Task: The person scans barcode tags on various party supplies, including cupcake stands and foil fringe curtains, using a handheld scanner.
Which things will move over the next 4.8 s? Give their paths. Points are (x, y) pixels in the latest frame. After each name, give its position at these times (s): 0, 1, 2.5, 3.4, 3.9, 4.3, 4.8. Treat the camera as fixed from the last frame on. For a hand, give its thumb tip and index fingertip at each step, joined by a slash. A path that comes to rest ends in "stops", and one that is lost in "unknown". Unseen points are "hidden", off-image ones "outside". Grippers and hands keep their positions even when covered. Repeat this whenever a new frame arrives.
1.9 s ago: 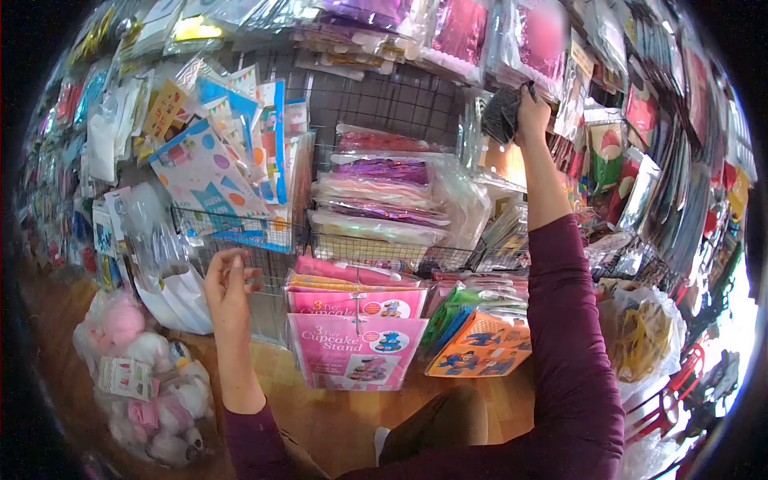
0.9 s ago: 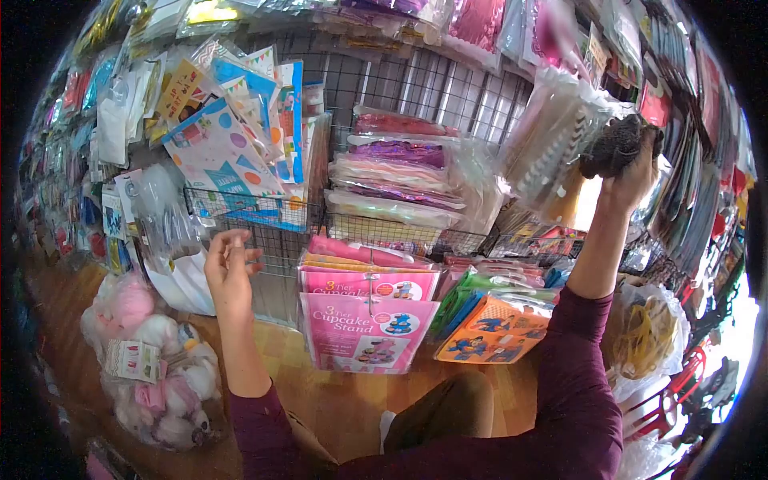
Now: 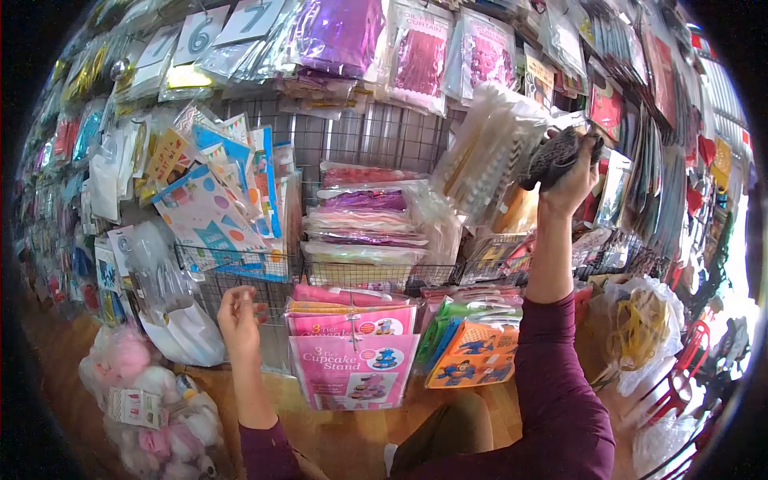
dark gray cloth: (553, 157) (361, 165) (372, 142) (496, 315) (492, 323) (489, 323) (486, 321)
bundle of gold polka-dot packets: (499, 162) (349, 196) (367, 162) (395, 167) stops
burgundy foil fringe curtain packet: hidden (510, 184) (510, 184) (510, 184) (516, 184) (539, 187) (515, 141)
pink foil fringe curtain packet: hidden (462, 178) (462, 178) (462, 178) (458, 196) (476, 207) (522, 218)
left hand: (244, 292)/(250, 291) (223, 298)/(228, 297) (234, 295)/(241, 295) (486, 199)/(482, 186) (507, 191)/(486, 160) (518, 202)/(516, 199) (524, 181)/(519, 172)
right hand: (591, 140)/(578, 135) (386, 135)/(387, 136) (387, 107)/(389, 102) (515, 295)/(511, 292) (514, 302)/(509, 299) (511, 302)/(506, 300) (508, 304)/(504, 305)

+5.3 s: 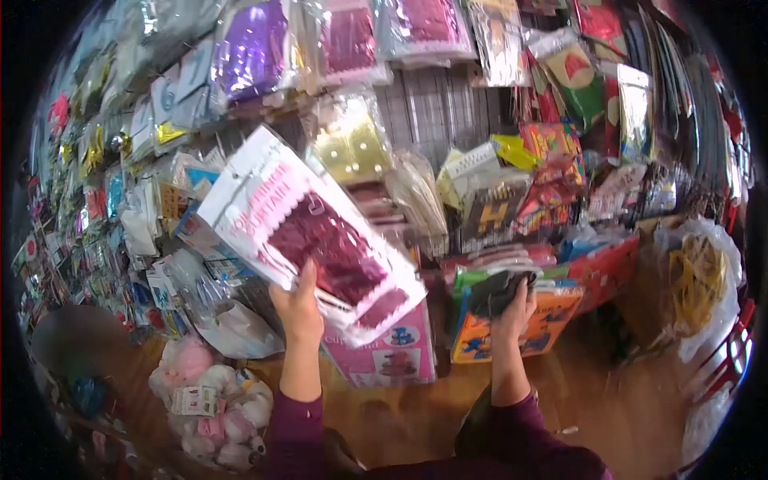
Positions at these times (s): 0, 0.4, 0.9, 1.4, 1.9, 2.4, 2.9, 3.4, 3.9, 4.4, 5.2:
dark gray cloth: (494, 293) (379, 345) (354, 317) (334, 320) (345, 347) (423, 317) (374, 337) (333, 375) (300, 345) (354, 323) (256, 358)
burgundy foil fringe curtain packet: (306, 230) (352, 292) (358, 326) (336, 322) (363, 343) (331, 328) (347, 333) (300, 331) (285, 339) (228, 342) (240, 330)
pink foil fringe curtain packet: (382, 307) (380, 351) (379, 396) (348, 398) (360, 413) (346, 398) (341, 405) (318, 332) (322, 341) (286, 335) (319, 332)
left hand: (307, 262)/(296, 248) (356, 329)/(360, 328) (360, 344)/(360, 344) (332, 344)/(334, 349) (349, 366)/(351, 361) (317, 344)/(316, 347) (328, 348)/(329, 341) (297, 341)/(308, 328) (296, 356)/(304, 340) (241, 355)/(246, 335) (258, 358)/(262, 337)
right hand: (524, 278)/(517, 273) (371, 367)/(364, 332) (359, 319)/(348, 300) (348, 320)/(324, 299) (355, 363)/(329, 346) (439, 287)/(429, 285) (355, 334)/(358, 320) (337, 380)/(325, 356) (300, 350)/(293, 321) (335, 331)/(342, 313) (254, 389)/(240, 343)

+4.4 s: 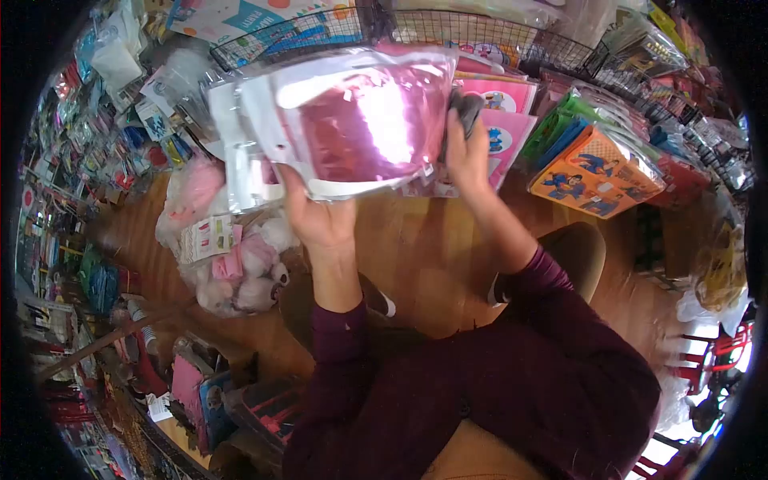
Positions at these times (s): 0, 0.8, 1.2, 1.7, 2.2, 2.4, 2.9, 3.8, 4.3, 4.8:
dark gray cloth: (464, 114) (317, 163) (430, 112) (548, 134) (490, 164) (507, 156) (575, 146) (495, 160) (551, 97) (389, 218)
burgundy foil fringe curtain packet: (258, 144) (281, 118) (255, 135) (264, 127) (347, 112) (345, 132) (387, 167) (413, 175) (416, 162) (360, 133)
pink foil fringe curtain packet: (354, 122) (413, 118) (345, 133) (387, 149) (422, 177) (441, 163) (526, 115) (406, 74) (388, 57) (321, 64)
left hand: (281, 162)/(289, 127) (314, 163)/(319, 126) (277, 171)/(292, 127) (276, 160)/(290, 118) (315, 138)/(353, 112) (309, 138)/(350, 110) (296, 145)/(329, 120) (358, 138)/(341, 108) (390, 140)/(393, 126) (316, 138)/(344, 127)
right hand: (434, 120)/(445, 96) (309, 222)/(287, 139) (424, 126)/(434, 88) (549, 123)/(548, 107) (462, 191)/(477, 174) (478, 174)/(483, 165) (547, 135)/(549, 133) (458, 189)/(463, 153) (560, 56)/(541, 55) (400, 230)/(371, 192)

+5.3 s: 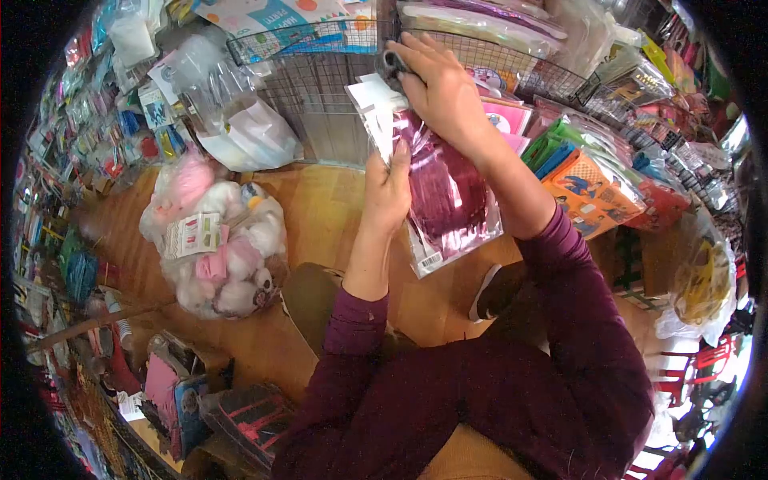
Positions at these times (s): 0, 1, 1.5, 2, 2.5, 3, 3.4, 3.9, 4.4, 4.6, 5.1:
dark gray cloth: (397, 67) (436, 249) (427, 83) (331, 208) (436, 194) (434, 242) (510, 226) (514, 228) (504, 230) (502, 230) (498, 233)
burgundy foil fringe curtain packet: (434, 175) (384, 138) (333, 203) (310, 207) (313, 208) (329, 175) (307, 144) (310, 138) (309, 127) stops
pink foil fringe curtain packet: hidden hidden (369, 192) (345, 201) (349, 203) (360, 166) hidden hidden hidden hidden hidden
left hand: (402, 142)/(411, 131) (331, 136)/(356, 125) (375, 154)/(390, 157) (351, 161)/(367, 161) (356, 152)/(379, 159) (302, 156)/(312, 153) (282, 136)/(281, 132) (282, 125)/(280, 120) (283, 108)/(282, 108) (286, 108)/(284, 110) (283, 109)/(280, 115)
right hand: (409, 76)/(397, 44) (434, 252)/(428, 239) (439, 85)/(441, 58) (366, 220)/(350, 213) (449, 206)/(447, 192) (433, 244)/(430, 233) (517, 222)/(516, 215) (519, 225)/(521, 219) (510, 227)/(512, 221) (507, 228)/(509, 221) (504, 229)/(506, 221)

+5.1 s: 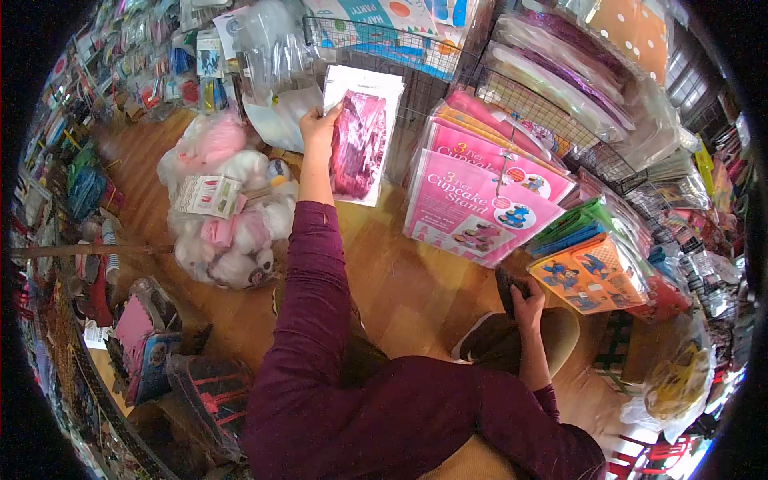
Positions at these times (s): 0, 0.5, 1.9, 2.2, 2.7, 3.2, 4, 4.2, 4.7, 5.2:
dark gray cloth: (508, 289) (506, 290) (505, 289) (505, 289) (503, 287) (500, 287) (498, 287) (497, 287) (460, 231) (373, 126)
burgundy foil fringe curtain packet: (360, 136) (367, 133) (344, 132) (343, 130) (332, 132) (325, 142) (333, 127) stops
pink foil fringe curtain packet: hidden hidden (375, 136) (373, 135) (359, 139) (349, 148) (358, 134) (359, 134) (364, 137) (362, 140)
left hand: (341, 104)/(335, 109) (346, 99)/(341, 103) (328, 108)/(336, 110) (326, 105)/(335, 109) (323, 113)/(332, 117) (316, 118)/(328, 120) (321, 104)/(332, 108) stops
right hand: (514, 288)/(518, 280) (513, 289)/(517, 283) (511, 290)/(515, 283) (511, 290)/(514, 283) (509, 289)/(512, 280) (508, 290)/(511, 283) (506, 290)/(511, 282) (505, 290)/(510, 282) (470, 214)/(476, 208) (368, 94)/(380, 83)

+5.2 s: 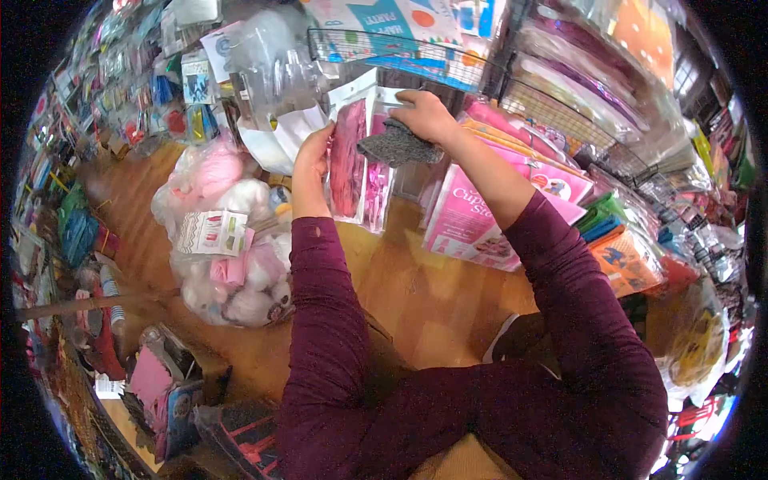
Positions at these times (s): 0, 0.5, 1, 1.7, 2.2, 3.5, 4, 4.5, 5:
dark gray cloth: (397, 145) (397, 137) (394, 137) (404, 149) (395, 158) (438, 192) (477, 183) (402, 91) (439, 118)
burgundy foil fringe curtain packet: (348, 151) (352, 145) (353, 144) (349, 150) (357, 152) (389, 130) stops
pink foil fringe curtain packet: (382, 160) (384, 161) (383, 162) (391, 122) (386, 104) hidden hidden hidden hidden
left hand: (331, 120)/(342, 126) (335, 122)/(348, 124) (337, 125)/(350, 129) (320, 127)/(328, 132) (336, 124)/(344, 126) (362, 113)/(334, 107) (468, 192)/(457, 171) (408, 93)/(412, 91) (424, 131)/(434, 112)
right hand: (391, 111)/(398, 98) (402, 104)/(405, 95) (400, 102)/(402, 95) (404, 118)/(414, 102) (392, 123)/(403, 124) (460, 161)/(452, 158) (505, 187)/(492, 177) (546, 233)/(536, 239) (545, 241)/(539, 245)

